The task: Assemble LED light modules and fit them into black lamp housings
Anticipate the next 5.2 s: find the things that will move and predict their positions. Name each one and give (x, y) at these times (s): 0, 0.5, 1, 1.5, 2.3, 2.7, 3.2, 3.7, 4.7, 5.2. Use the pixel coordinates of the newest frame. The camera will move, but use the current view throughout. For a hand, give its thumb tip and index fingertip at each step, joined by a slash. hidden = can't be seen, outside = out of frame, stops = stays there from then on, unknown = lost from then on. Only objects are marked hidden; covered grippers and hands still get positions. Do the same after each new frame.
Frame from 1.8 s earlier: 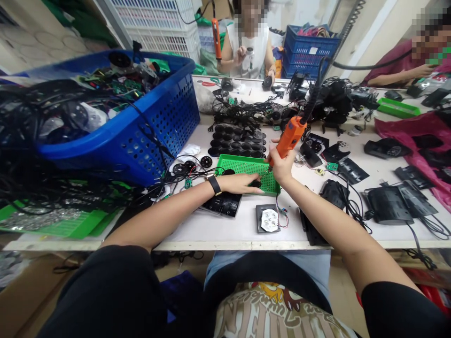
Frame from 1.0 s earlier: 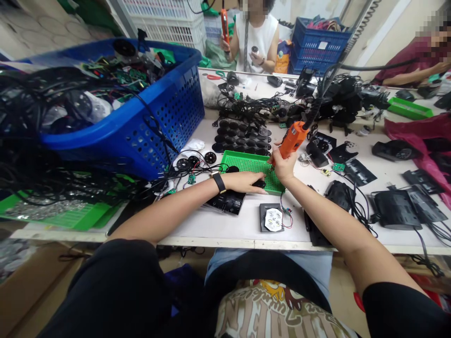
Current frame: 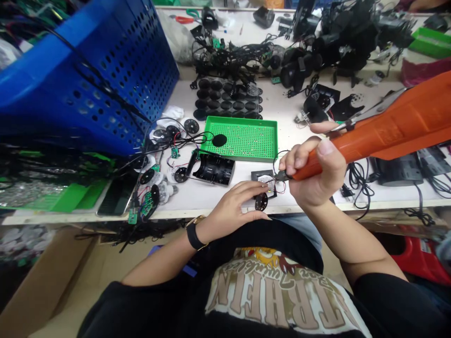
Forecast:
orange electric screwdriver: (381, 131) (375, 135) (371, 141) (333, 148) (315, 149) (312, 150) (307, 154) (338, 130) (292, 74) (292, 74)
black perforated disc: (261, 201) (262, 202) (256, 188) (268, 185) (271, 184) (272, 185) (272, 185) (270, 184) (276, 168) (342, 196)
white LED module with wires: (266, 184) (266, 184) (266, 184) (268, 189) (270, 189) (271, 191) (271, 191) (268, 190) (280, 178) (350, 209)
left hand: (268, 218)/(272, 189) (270, 220)/(272, 190) (268, 200)/(265, 177) (278, 193)/(275, 174) (278, 194)/(276, 176) (278, 194)/(277, 177) (279, 194)/(277, 179) (277, 193)/(275, 170) (285, 194)/(285, 140) (341, 228)/(361, 164)
right hand: (324, 137)/(318, 131) (322, 142)/(308, 144) (342, 131)/(334, 127) (306, 147)/(308, 154) (295, 150)/(297, 146) (290, 155)/(292, 142) (280, 158)/(284, 154) (297, 131)/(303, 113) (308, 188)/(302, 171) (354, 215)/(349, 214)

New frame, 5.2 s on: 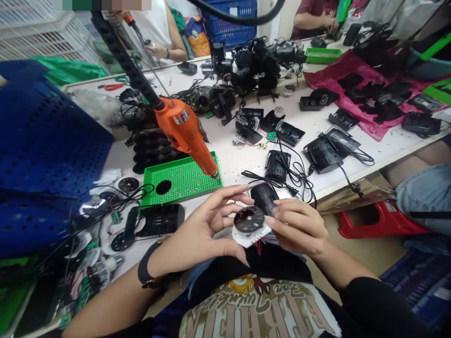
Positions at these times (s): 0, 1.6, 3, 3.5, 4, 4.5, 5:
white LED module with wires: (251, 232) hidden (200, 218) (202, 220) (202, 230) stops
black lamp housing half: (290, 132) (253, 167) (202, 223) (205, 224) (200, 226) (198, 220) (196, 222)
left hand: (246, 254)/(248, 187) (246, 168)/(238, 169) (182, 205)/(203, 199) (188, 206)/(202, 203) (196, 222)/(194, 204) (197, 228)/(192, 204) (198, 230)/(189, 206)

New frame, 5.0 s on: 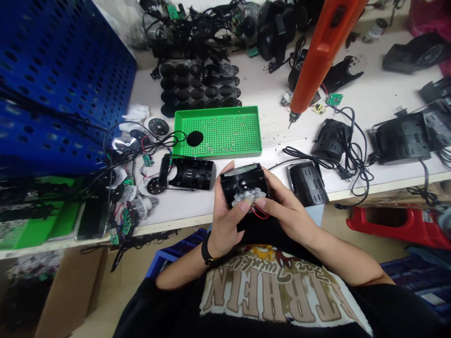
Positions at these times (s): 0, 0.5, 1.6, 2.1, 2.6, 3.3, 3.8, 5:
white LED module with wires: (247, 197) (251, 198) (255, 196) (253, 197) (229, 181) (225, 182) (205, 176) (216, 178)
black lamp housing half: (245, 188) (250, 191) (255, 194) (253, 192) (229, 178) (222, 181) (207, 172) (210, 173)
left hand: (249, 198)/(233, 166) (261, 205)/(236, 165) (255, 195)/(239, 162) (260, 195)/(241, 164) (206, 164)/(213, 146) (196, 168)/(204, 147) (174, 159)/(185, 142) (230, 193)/(182, 149)
right hand: (253, 200)/(250, 162) (261, 197)/(252, 166) (271, 185)/(250, 167) (260, 196)/(248, 168) (264, 198)/(270, 168) (250, 197)/(251, 196) (253, 176)/(229, 162) (236, 190)/(228, 189)

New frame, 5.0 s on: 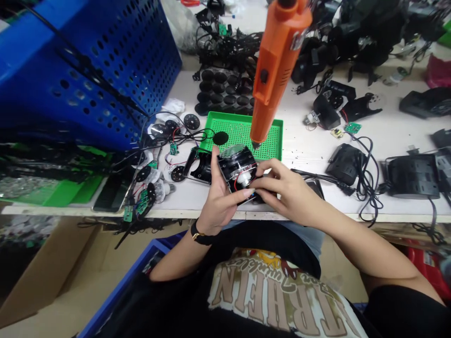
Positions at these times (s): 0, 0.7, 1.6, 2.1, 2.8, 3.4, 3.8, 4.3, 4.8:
white LED module with wires: (243, 177) (272, 165) (260, 152) (271, 144) (256, 163) (250, 157) (251, 172) (261, 176) (263, 178)
black lamp housing half: (239, 171) (264, 159) (255, 150) (265, 144) (255, 165) (247, 156) (247, 170) (256, 174) (257, 173)
black housing cover with bracket: (314, 187) (314, 187) (314, 187) (295, 204) (312, 176) stops
black power cord: (321, 177) (321, 177) (321, 177) (321, 177) (374, 212) (293, 216) (292, 217) (292, 219) (292, 214)
left hand: (255, 192)/(215, 145) (295, 173)/(228, 136) (283, 158)/(217, 131) (289, 155)/(230, 116) (267, 179)/(235, 135) (264, 169)/(226, 133) (270, 184)/(218, 147) (282, 190)/(227, 152) (278, 185)/(228, 149)
right hand: (260, 190)/(252, 189) (293, 171)/(283, 168) (283, 149)/(279, 151) (289, 217)/(287, 196) (349, 208)/(378, 193) (312, 217)/(306, 217) (286, 186)/(274, 179) (287, 187)/(280, 185) (287, 191)/(278, 185)

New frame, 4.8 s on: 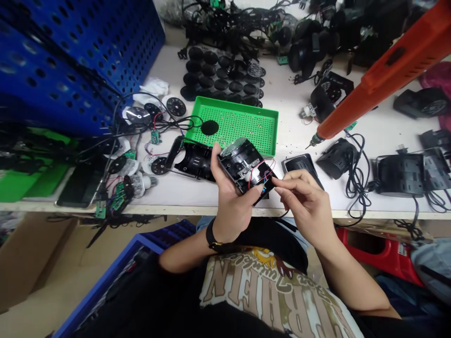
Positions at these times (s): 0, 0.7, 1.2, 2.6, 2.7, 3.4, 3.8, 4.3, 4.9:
white LED module with wires: (254, 175) (263, 185) (265, 187) (253, 180) (253, 179) (253, 185) (258, 184) hidden hidden
black lamp housing half: (248, 169) (259, 176) (263, 183) (251, 179) (251, 177) (250, 185) (257, 182) (251, 185) (250, 190)
black housing cover with bracket: (302, 168) (302, 168) (302, 168) (305, 172) (302, 174) (282, 173) (318, 163) (275, 179) (276, 183)
black power cord: (283, 212) (285, 218) (285, 222) (275, 211) (277, 210) (281, 213) (283, 215) hidden hidden
left hand: (269, 183)/(216, 141) (271, 198)/(239, 142) (272, 205)/(248, 150) (257, 177)/(248, 152) (240, 160)/(251, 153) (233, 165)/(246, 150) (229, 162)/(255, 153) (237, 168)/(249, 154) (241, 177)/(247, 159)
right hand: (279, 189)/(270, 182) (279, 196)/(283, 179) (277, 204)/(270, 175) (300, 196)/(312, 171) (295, 191)/(322, 167) (270, 201)/(307, 159) (305, 184)/(321, 160) (265, 206)/(293, 166) (270, 208)/(292, 172)

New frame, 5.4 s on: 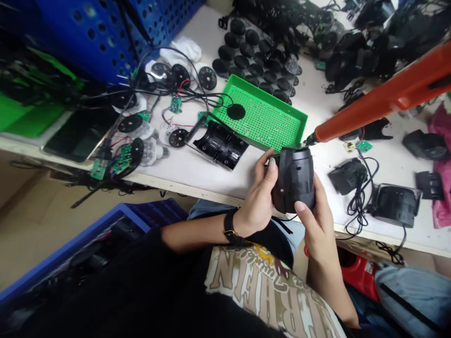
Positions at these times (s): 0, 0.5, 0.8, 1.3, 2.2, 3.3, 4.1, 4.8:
black lamp housing half: (276, 183) (279, 181) (279, 180) (269, 173) (280, 193) (302, 224) (314, 223) (302, 227)
black housing cover with bracket: (294, 179) (300, 177) (299, 178) (288, 175) (287, 184) (311, 217) (317, 209) (309, 218)
left hand: (272, 160)/(276, 147) (274, 157)/(278, 145) (275, 156)/(280, 145) (309, 187)/(278, 154) (294, 205)/(289, 167) (312, 243)/(300, 203) (301, 235)/(297, 192) (289, 252)/(299, 205)
right hand: (294, 204)/(311, 172) (297, 204)/(318, 171) (296, 204)/(317, 171) (280, 207)/(311, 169) (306, 217)/(288, 200) (319, 231)/(311, 202) (331, 221)/(328, 199) (315, 206)/(306, 188)

